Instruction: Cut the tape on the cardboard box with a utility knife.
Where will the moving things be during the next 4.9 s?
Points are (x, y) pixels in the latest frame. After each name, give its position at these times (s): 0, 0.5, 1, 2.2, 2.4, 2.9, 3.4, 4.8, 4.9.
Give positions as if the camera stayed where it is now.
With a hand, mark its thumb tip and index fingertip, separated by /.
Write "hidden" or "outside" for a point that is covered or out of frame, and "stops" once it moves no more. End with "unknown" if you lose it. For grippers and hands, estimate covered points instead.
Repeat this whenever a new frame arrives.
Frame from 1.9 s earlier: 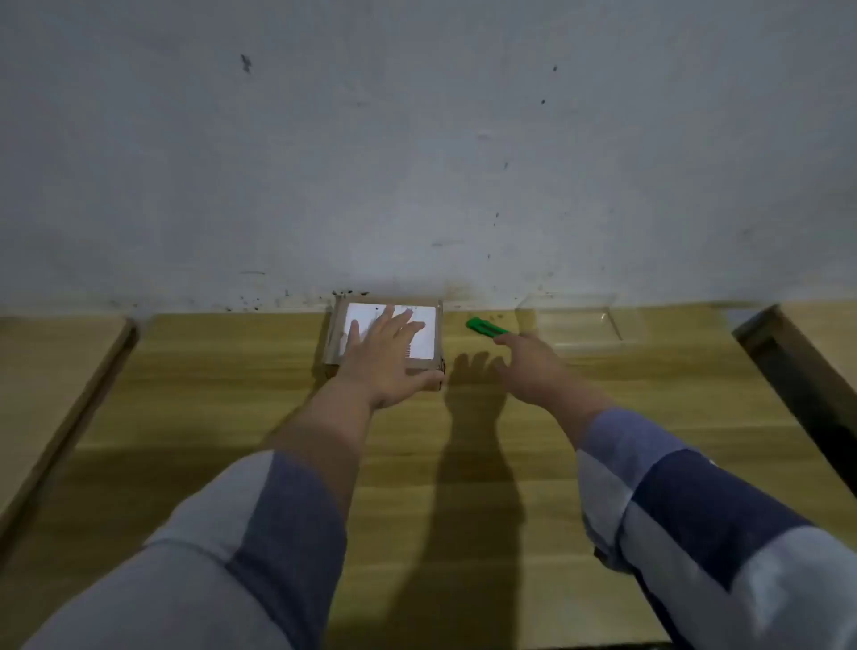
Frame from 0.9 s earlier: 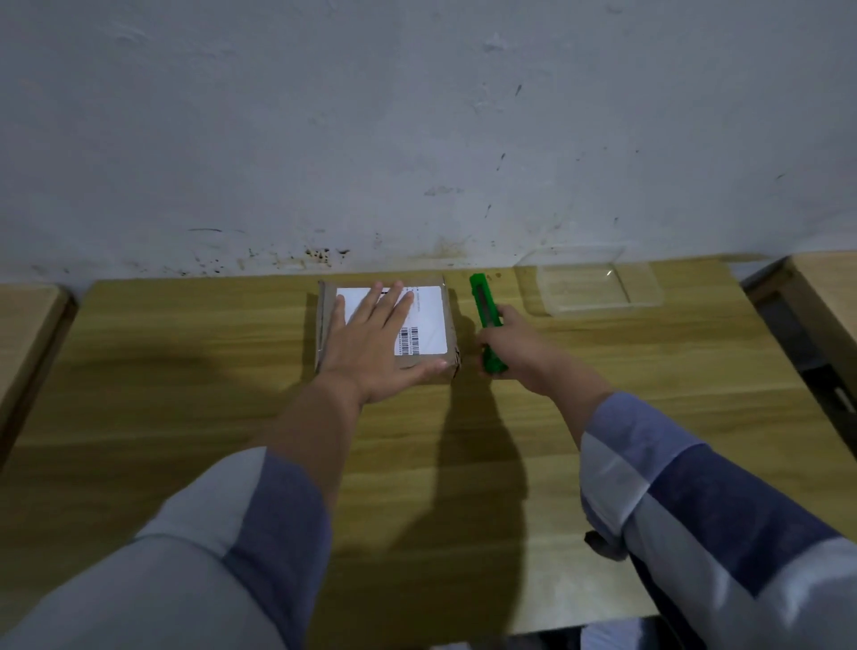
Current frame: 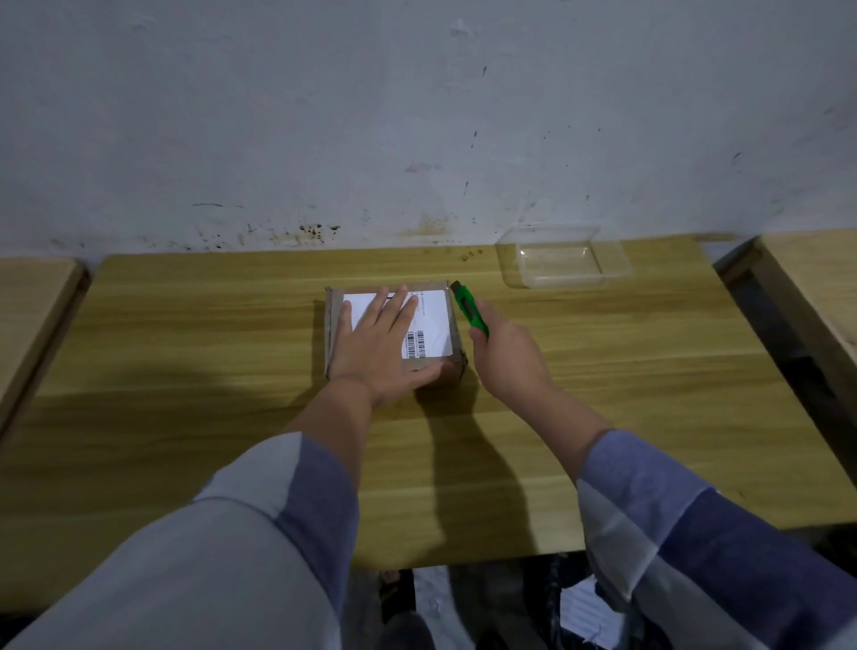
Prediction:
cardboard box with white label: (395, 334) (393, 334) (393, 335) (393, 324) (397, 315) (390, 326) (396, 336) stops
green utility knife: (473, 312) (460, 301) (468, 334) (472, 338) (484, 304) (485, 298) (485, 351) (468, 431) (482, 430)
left hand: (443, 357)/(414, 290) (450, 360)/(412, 290) (449, 357)/(413, 291) (425, 320)/(423, 275) (425, 315)/(414, 266) (424, 329)/(377, 283) (433, 351)/(425, 304) stops
right hand: (477, 326)/(478, 291) (468, 329)/(467, 288) (478, 351)/(466, 324) (452, 347)/(469, 349) (465, 317)/(485, 318) (483, 311)/(477, 314) (490, 353)/(492, 326) (478, 447)/(472, 410) (490, 445)/(488, 408)

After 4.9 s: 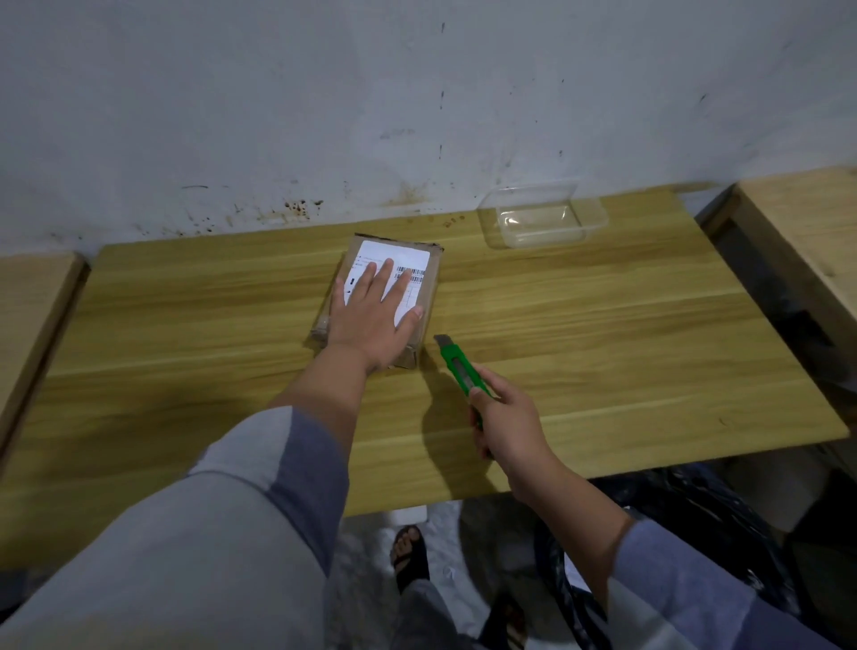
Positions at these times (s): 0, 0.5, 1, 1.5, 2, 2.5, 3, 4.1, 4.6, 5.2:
cardboard box with white label: (380, 298) (386, 295) (399, 280) (399, 281) (399, 282) (400, 283) (400, 281) (398, 283) (398, 278) (399, 291)
green utility knife: (465, 373) (442, 278) (442, 308) (407, 315) (411, 312) (432, 310) (460, 309) (523, 310) (475, 257) (473, 261)
left hand: (416, 304)/(405, 266) (379, 348)/(364, 275) (399, 334)/(376, 266) (392, 337)/(377, 266) (393, 337)/(378, 268) (390, 337)/(379, 267) (443, 328)/(427, 263) (450, 289)/(421, 245) (455, 281)/(422, 228) (454, 307)/(441, 243)
right hand: (473, 385)/(470, 353) (418, 302)/(435, 291) (445, 305)/(433, 294) (407, 303)/(393, 290) (408, 300)/(393, 288) (434, 293)/(417, 288) (482, 294)/(462, 287) (528, 311)/(517, 286) (468, 261)/(478, 261) (452, 240)/(444, 236)

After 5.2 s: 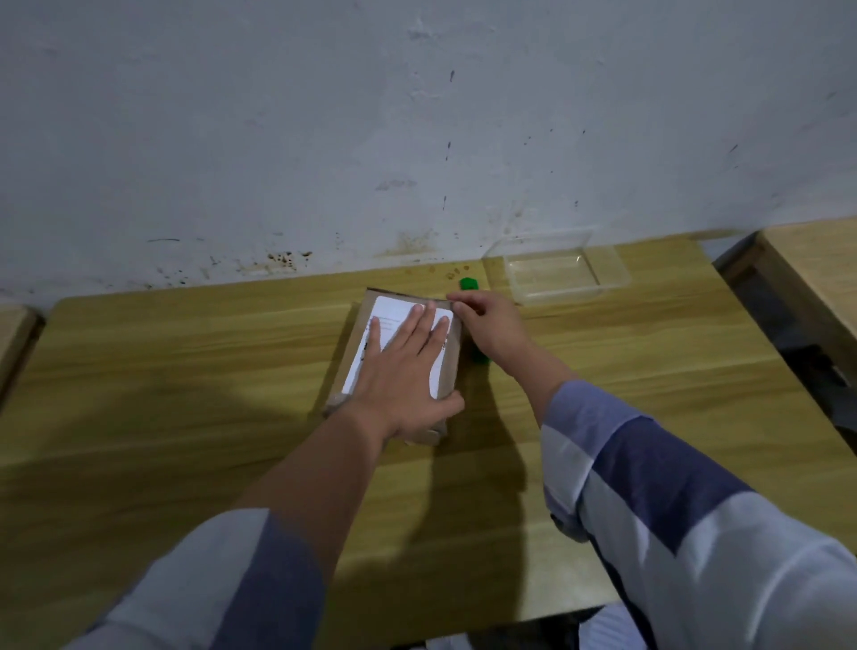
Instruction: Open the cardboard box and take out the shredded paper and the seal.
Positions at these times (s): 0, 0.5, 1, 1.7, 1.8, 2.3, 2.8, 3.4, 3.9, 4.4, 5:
cardboard box with white label: (398, 363) (428, 410) (421, 421) (422, 420) (423, 418) (423, 425) (426, 432) (424, 401) (418, 379) (416, 369) (416, 369)
left hand: (461, 387)/(446, 310) (427, 471)/(335, 380) (403, 474)/(339, 417) (408, 475)/(336, 418) (406, 472)/(335, 418) (407, 472)/(345, 426) (397, 471)/(354, 427) (338, 347)/(301, 281) (336, 300)/(308, 250) (417, 364)/(423, 334) (408, 457)/(403, 364)
right hand: (458, 304)/(448, 296) (502, 417)/(495, 386) (463, 472)/(457, 425) (430, 480)/(418, 441) (435, 475)/(422, 442) (432, 456)/(423, 432) (494, 444)/(494, 414) (494, 313)/(492, 262) (484, 281)/(484, 229) (450, 355)/(424, 343) (433, 446)/(422, 361)

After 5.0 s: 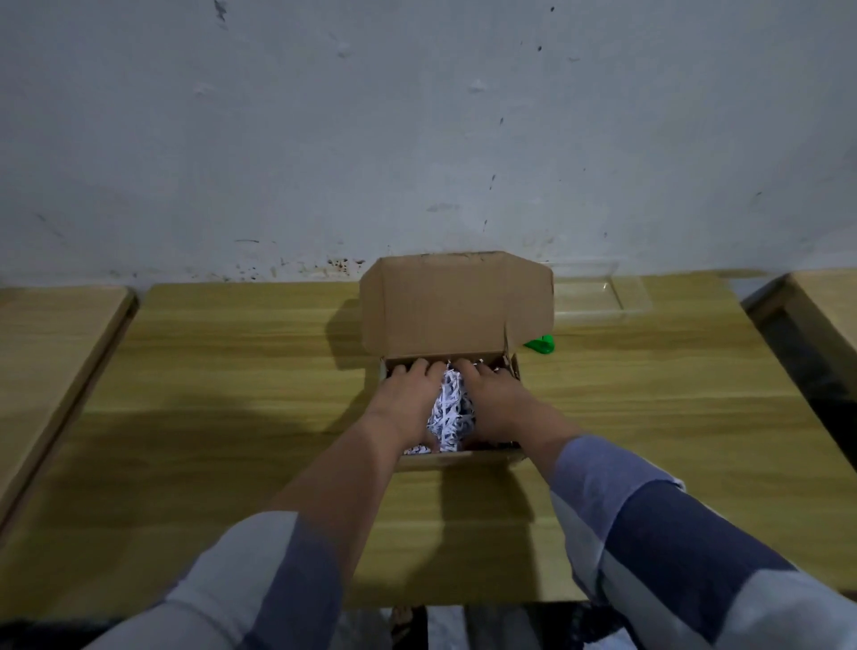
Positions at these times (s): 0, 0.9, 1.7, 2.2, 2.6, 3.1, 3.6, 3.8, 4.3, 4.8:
bunch of white shredded paper: (451, 410) (451, 408) (673, 393) (684, 446) (726, 468) (697, 468) (684, 469) (686, 464) (698, 466) (682, 461)
mint green seal in clear pack: hidden hidden hidden hidden hidden (691, 415) (675, 408) (695, 403) (726, 345) (690, 341)
left hand: (437, 444)/(439, 362) (437, 431)/(443, 365) (649, 424)/(671, 364) (666, 471)/(679, 390) (713, 443)/(719, 416) (667, 440)/(656, 412) (667, 446)/(650, 384) (667, 448)/(644, 372) (708, 415)/(676, 372) (699, 431)/(655, 393)
right hand: (459, 437)/(456, 362) (459, 416)/(459, 375) (667, 403)/(683, 360) (693, 470)/(704, 404) (773, 418)/(746, 392) (737, 428)/(724, 431) (684, 421)/(668, 400) (699, 426)/(690, 399) (733, 349)/(728, 326) (693, 341)/(696, 333)

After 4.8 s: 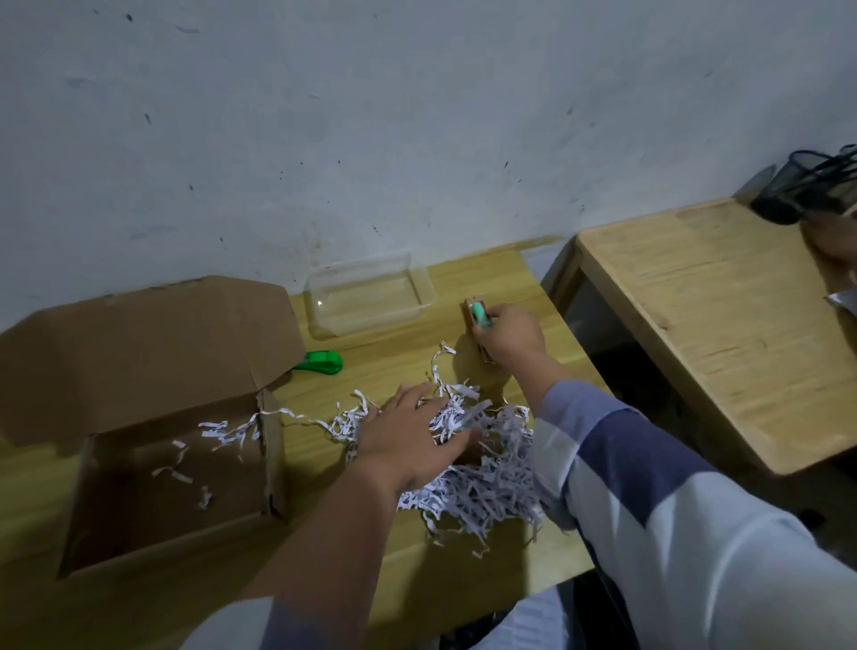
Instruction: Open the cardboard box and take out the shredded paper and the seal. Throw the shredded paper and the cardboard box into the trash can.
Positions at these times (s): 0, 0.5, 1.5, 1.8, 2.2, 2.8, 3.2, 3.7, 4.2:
bunch of white shredded paper: (471, 462) (467, 461) (477, 455) (477, 457) (476, 467) (451, 452) (444, 453) (456, 457) (453, 438)
mint green seal in clear pack: hidden hidden (489, 380) (527, 349) (515, 329) (518, 336) stops
left hand: (475, 428)/(448, 391) (455, 415)/(443, 379) (433, 448)/(425, 408) (456, 443)/(440, 398) (456, 452)/(440, 402) (411, 418)/(401, 400) (408, 446)/(384, 404) (443, 440)/(431, 394) (432, 491)/(439, 426)
right hand: (478, 325)/(486, 315) (467, 404)/(458, 404) (486, 416)/(496, 374) (521, 341)/(524, 335) (516, 345)/(513, 321) (475, 435)/(478, 416) (466, 469)/(463, 421) (471, 461)/(481, 409) (472, 497)/(460, 433)

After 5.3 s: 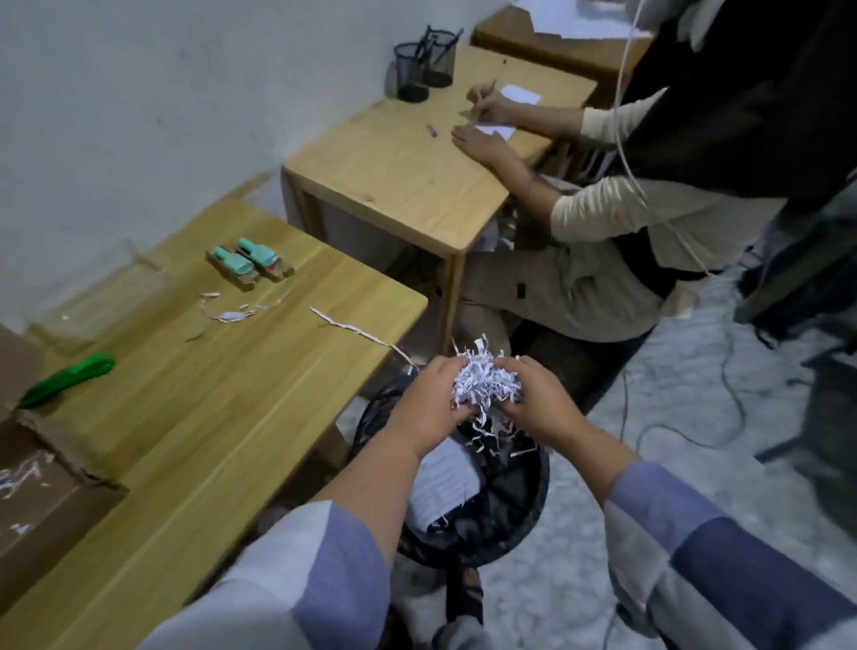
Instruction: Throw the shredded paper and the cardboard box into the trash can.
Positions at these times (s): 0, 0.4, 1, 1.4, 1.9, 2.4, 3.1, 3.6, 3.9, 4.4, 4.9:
bunch of white shredded paper: (483, 382) (472, 466) (459, 478) (444, 486) stops
small white paper scraps: (233, 315) (233, 315) (233, 315) (233, 315) (233, 315) (231, 318) (262, 347) (391, 358) (430, 391) hidden hidden
left hand: (471, 407)/(470, 357) (471, 462)/(464, 433) (455, 467)/(452, 449) (475, 367)/(474, 354) (281, 366)/(278, 348) (221, 380)/(201, 356) (222, 381)/(200, 360) (226, 384)/(199, 359) (227, 386)/(200, 361) (226, 387)/(200, 361) (213, 385)/(200, 359)
right hand: (490, 406)/(485, 367) (480, 464)/(475, 444) (470, 463)/(468, 449) (485, 374)/(478, 363) (341, 332)/(331, 320) (230, 343)/(211, 314) (284, 346)/(274, 342) (410, 344)/(394, 343) (451, 389)/(439, 387) (441, 391)/(430, 382) (345, 331)/(334, 331)

